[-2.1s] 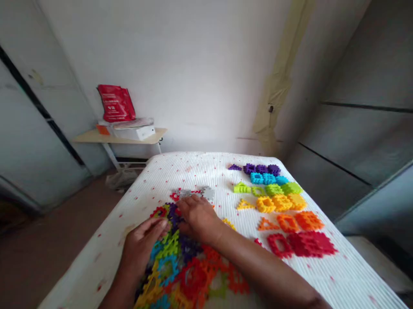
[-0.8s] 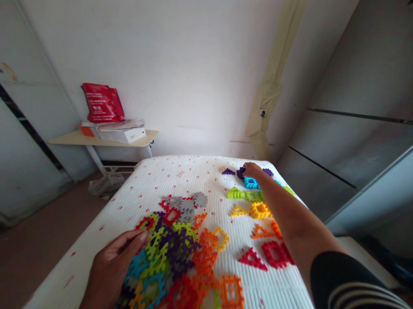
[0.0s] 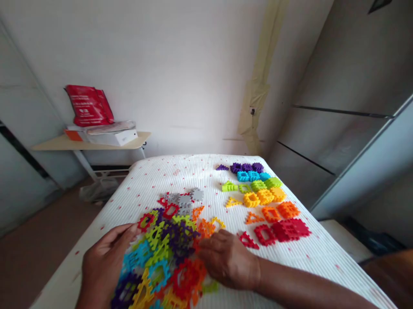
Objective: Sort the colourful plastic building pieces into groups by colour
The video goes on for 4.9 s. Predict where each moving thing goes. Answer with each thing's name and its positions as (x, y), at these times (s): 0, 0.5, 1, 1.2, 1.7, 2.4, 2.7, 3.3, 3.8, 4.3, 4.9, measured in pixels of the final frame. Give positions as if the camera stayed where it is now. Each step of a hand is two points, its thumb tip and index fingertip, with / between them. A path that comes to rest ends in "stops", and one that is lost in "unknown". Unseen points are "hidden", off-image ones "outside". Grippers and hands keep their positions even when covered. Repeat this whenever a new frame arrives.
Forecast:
orange triangle piece: hidden hidden hidden hidden (209, 231) (209, 231) (209, 231) (209, 232) (210, 227) (177, 223) (182, 227)
left hand: (137, 228)/(134, 227) (120, 230)/(115, 229) (116, 233)/(110, 233) (118, 232)/(114, 232) (120, 233)/(116, 231) (130, 227)/(128, 225) (176, 222)/(176, 221) (211, 238)/(210, 237) (207, 234)/(209, 232) (178, 226)/(174, 220) (176, 233)/(171, 217)
right hand: (206, 260)/(199, 254) (199, 302)/(203, 298) (199, 302)/(200, 295) (200, 302)/(199, 296) (201, 304)/(196, 294) (209, 301)/(204, 296) (214, 300)/(210, 301) (229, 269)/(223, 269) (234, 258)/(226, 259) (236, 226)/(236, 232) (225, 237)/(224, 242)

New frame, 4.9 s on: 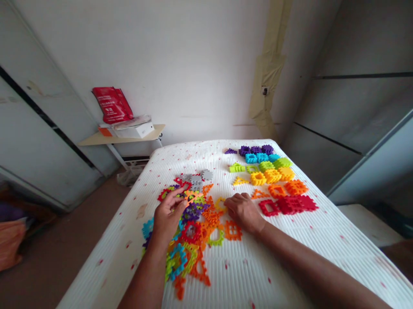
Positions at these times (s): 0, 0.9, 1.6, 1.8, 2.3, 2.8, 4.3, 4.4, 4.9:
orange triangle piece: (191, 197) (203, 209) (260, 187) (258, 191) (257, 192) hidden (259, 193) stops
orange triangle piece: (211, 217) (211, 217) (211, 217) (211, 217) (211, 217) (212, 219) (209, 207) (208, 208) (206, 211)
left hand: (187, 200)/(183, 189) (201, 211)/(194, 206) (190, 203)/(187, 197) (190, 204)/(187, 198) (191, 205)/(190, 202) (207, 222)/(212, 220) (200, 208)/(203, 208) (197, 206)/(201, 206) (202, 208)/(203, 209)
right hand: (229, 207)/(229, 211) (209, 214)/(205, 208) (264, 189)/(260, 186) (264, 189)/(261, 191) (263, 189)/(262, 191) (250, 187)/(249, 190) (226, 208)/(224, 207) (222, 211)/(219, 208) (211, 216)/(206, 208)

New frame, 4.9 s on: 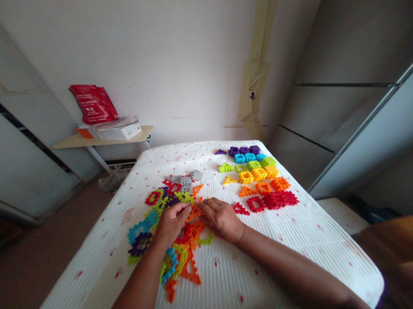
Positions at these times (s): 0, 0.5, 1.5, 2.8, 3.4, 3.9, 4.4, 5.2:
orange triangle piece: (196, 210) (245, 187) (246, 189) (248, 190) (248, 190) hidden hidden hidden
orange triangle piece: hidden (202, 223) (202, 223) (202, 216) (207, 210) (246, 189) (245, 190) hidden
left hand: (191, 208)/(193, 209) (188, 207)/(190, 205) (194, 216)/(196, 216) (197, 221)/(200, 215) (200, 218)/(201, 218) (195, 213)/(197, 213) (199, 218)/(202, 220) (214, 238)/(215, 237)
right hand: (201, 215)/(196, 208) (245, 189)/(241, 183) (252, 190)/(247, 186) (222, 207)/(219, 205) (215, 212)/(212, 210) (253, 189)/(249, 186) (252, 189)/(249, 189) (226, 195)/(229, 200)

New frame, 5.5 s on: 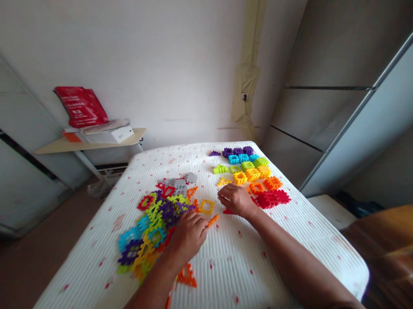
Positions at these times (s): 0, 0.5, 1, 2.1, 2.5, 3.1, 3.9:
orange square window piece: (212, 221) (196, 204) (202, 205) (273, 180) stops
left hand: (206, 227)/(208, 229) (191, 210)/(191, 211) (193, 215)/(194, 212) (190, 213)/(191, 212) (190, 213)/(192, 211) (171, 204)/(174, 202) (153, 193)/(154, 192)
right hand: (220, 196)/(221, 200) (198, 217)/(197, 195) (206, 213)/(199, 193) (279, 186)/(268, 175) (278, 186)/(267, 176) (275, 181)/(262, 169) (208, 214)/(208, 207)

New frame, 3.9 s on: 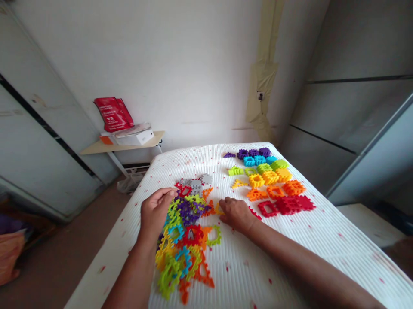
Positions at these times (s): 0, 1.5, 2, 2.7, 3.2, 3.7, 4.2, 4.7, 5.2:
yellow square frame piece: (220, 209) (212, 207) (210, 208) (209, 211) (255, 175) (254, 178) stops
left hand: (173, 192)/(174, 191) (204, 214)/(207, 217) (202, 214)/(201, 221) (206, 217)/(203, 224) (199, 211)/(200, 213) (198, 210)/(200, 213) (193, 207)/(195, 208) (178, 202)/(184, 198) (181, 204)/(187, 200)
right hand: (223, 215)/(223, 208) (213, 221)/(212, 196) (213, 221)/(212, 196) (211, 220)/(206, 202) (261, 181)/(253, 170) (262, 184)/(252, 174) (262, 184)/(252, 175) (231, 209)/(226, 206) (217, 221)/(218, 225)

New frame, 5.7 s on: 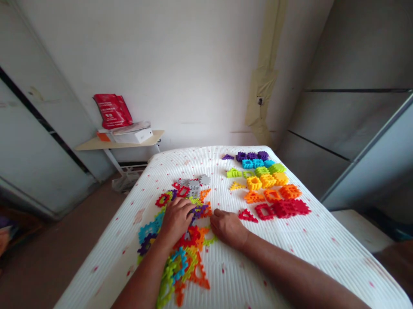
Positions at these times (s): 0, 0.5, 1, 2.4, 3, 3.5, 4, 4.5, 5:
purple triangle piece: (201, 209) (199, 203) (180, 206) (191, 204) (193, 199) (224, 152) (225, 156) stops
left hand: (192, 212)/(197, 208) (191, 209)/(195, 210) (184, 203)/(186, 201) (188, 207)/(189, 208) (189, 203)/(190, 205) (175, 197)/(176, 196) (173, 197)/(174, 198) (173, 198)/(174, 199) (172, 203)/(175, 202)
right hand: (213, 223)/(214, 226) (214, 222)/(215, 226) (214, 223)/(215, 227) (197, 207)/(192, 197) (194, 205)/(191, 195) (224, 157)/(222, 151) (226, 157)/(228, 154) (225, 157)/(227, 155) (222, 156)/(222, 149)

